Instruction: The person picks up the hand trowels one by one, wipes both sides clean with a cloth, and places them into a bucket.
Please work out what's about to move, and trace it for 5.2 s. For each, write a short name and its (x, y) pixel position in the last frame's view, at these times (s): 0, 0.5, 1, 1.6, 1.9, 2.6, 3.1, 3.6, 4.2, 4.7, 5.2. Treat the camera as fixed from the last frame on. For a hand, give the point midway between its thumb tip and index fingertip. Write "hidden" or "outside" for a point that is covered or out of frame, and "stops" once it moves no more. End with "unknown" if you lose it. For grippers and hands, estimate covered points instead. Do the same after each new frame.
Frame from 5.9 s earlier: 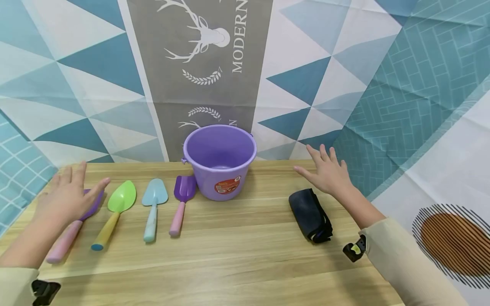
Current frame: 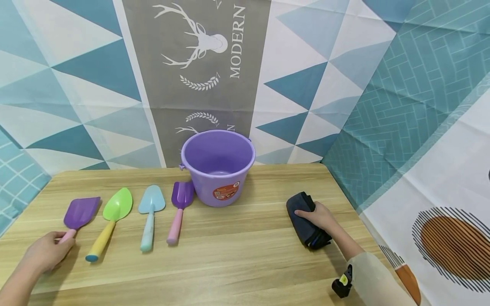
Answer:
wide purple trowel with pink handle: hidden hidden (73, 227) (76, 224) (82, 222) (101, 221) (117, 221) (127, 222) (141, 224) (148, 224) (158, 224)
folded dark gray cloth: (308, 221) (308, 221) (308, 221) (308, 217) (307, 216) (304, 217) (302, 218) (298, 219) (294, 220) (289, 220) (285, 220)
right hand: (299, 211) (299, 210) (300, 209) (299, 205) (298, 204) (294, 205) (290, 205) (286, 206) (281, 208) (277, 206) (270, 208)

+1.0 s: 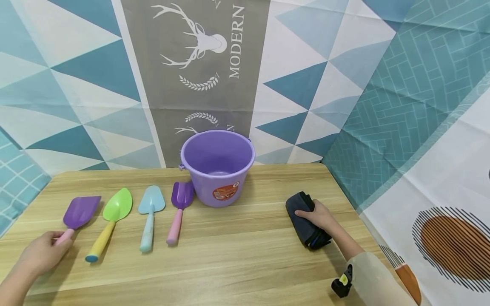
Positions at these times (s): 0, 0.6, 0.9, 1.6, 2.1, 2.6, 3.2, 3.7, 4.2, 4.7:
wide purple trowel with pink handle: (73, 228) (75, 225) (82, 223) (101, 221) (116, 222) (126, 222) (140, 224) (148, 225) (157, 225) (166, 225)
folded dark gray cloth: (308, 221) (308, 217) (307, 216) (304, 217) (301, 218) (298, 219) (294, 220) (289, 220) (285, 221) (280, 221)
left hand: (56, 237) (58, 234) (65, 231) (84, 230) (98, 232) (107, 234) (123, 235) (130, 234) (142, 233) (148, 235)
right hand: (300, 209) (299, 205) (298, 204) (294, 205) (290, 206) (286, 206) (281, 208) (276, 206) (270, 208) (265, 207)

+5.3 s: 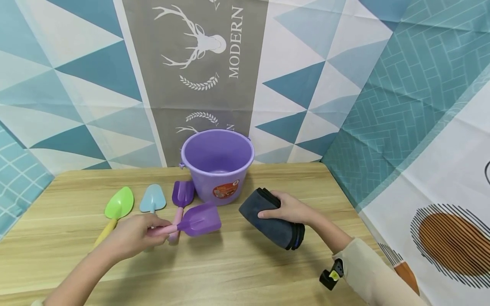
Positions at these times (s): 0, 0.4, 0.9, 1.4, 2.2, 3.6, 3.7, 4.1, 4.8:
wide purple trowel with pink handle: (181, 226) (186, 225) (194, 228) (200, 230) (205, 230) (209, 231) (211, 231) stops
folded dark gray cloth: (272, 219) (266, 219) (258, 221) (249, 222) (243, 225) (252, 224) (248, 226) (250, 226) (254, 226)
left hand: (163, 236) (169, 235) (174, 237) (181, 237) (188, 238) (190, 242) (193, 242) stops
right hand: (256, 208) (249, 209) (240, 212) (231, 216) (222, 223) (231, 217) (228, 219) (231, 219) (233, 218)

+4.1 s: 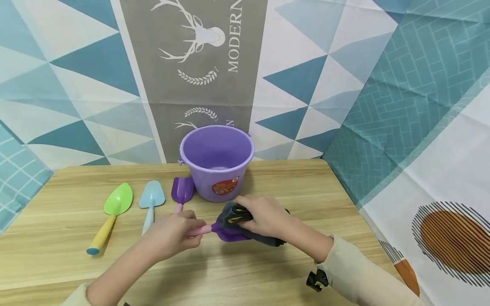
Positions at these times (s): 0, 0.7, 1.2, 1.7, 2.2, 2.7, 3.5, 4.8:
wide purple trowel with pink handle: (214, 227) (212, 227) (212, 228) (211, 226) (210, 230) (207, 224) (204, 227) (206, 229)
folded dark gray cloth: (250, 224) (253, 224) (259, 222) (256, 227) (257, 228) (259, 223) (265, 221) (263, 215)
left hand: (195, 237) (193, 238) (192, 238) (195, 236) (194, 238) (190, 235) stops
right hand: (230, 217) (232, 216) (234, 215) (232, 222) (233, 230) (236, 224) (242, 223) (242, 213)

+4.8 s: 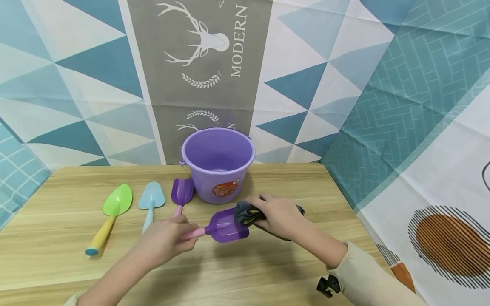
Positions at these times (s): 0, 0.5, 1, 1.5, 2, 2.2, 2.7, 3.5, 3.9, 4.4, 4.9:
wide purple trowel with pink handle: (208, 229) (203, 220) (207, 213) (218, 212) (219, 213) (221, 213) (222, 213) (226, 214) (224, 216) (229, 217) (227, 221)
folded dark gray cloth: (264, 217) (269, 216) (265, 214) (259, 210) (260, 205) (262, 200) (254, 215) (257, 214) (264, 206) (257, 217) (267, 201)
left hand: (191, 239) (186, 231) (192, 225) (205, 225) (206, 230) (209, 229) (210, 229) (214, 229) (212, 230) (216, 230) (214, 235)
right hand: (244, 214) (252, 201) (254, 198) (250, 199) (254, 196) (257, 192) (245, 210) (247, 210) (258, 200) (251, 213) (263, 194)

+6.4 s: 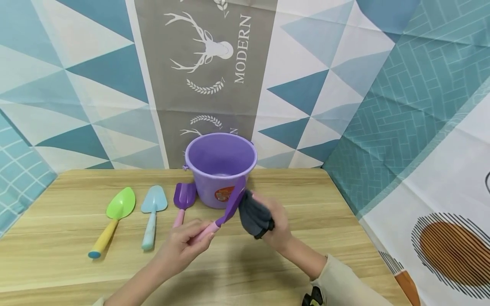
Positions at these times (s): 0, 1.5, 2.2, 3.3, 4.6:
wide purple trowel with pink handle: (223, 220) (227, 222) (209, 205) (197, 185) (192, 168)
folded dark gray cloth: (256, 214) (248, 230) (253, 223) (265, 221) (269, 221)
left hand: (209, 236) (214, 235) (195, 220) (179, 200) (178, 178)
right hand: (248, 209) (239, 220) (246, 214) (255, 211) (255, 210)

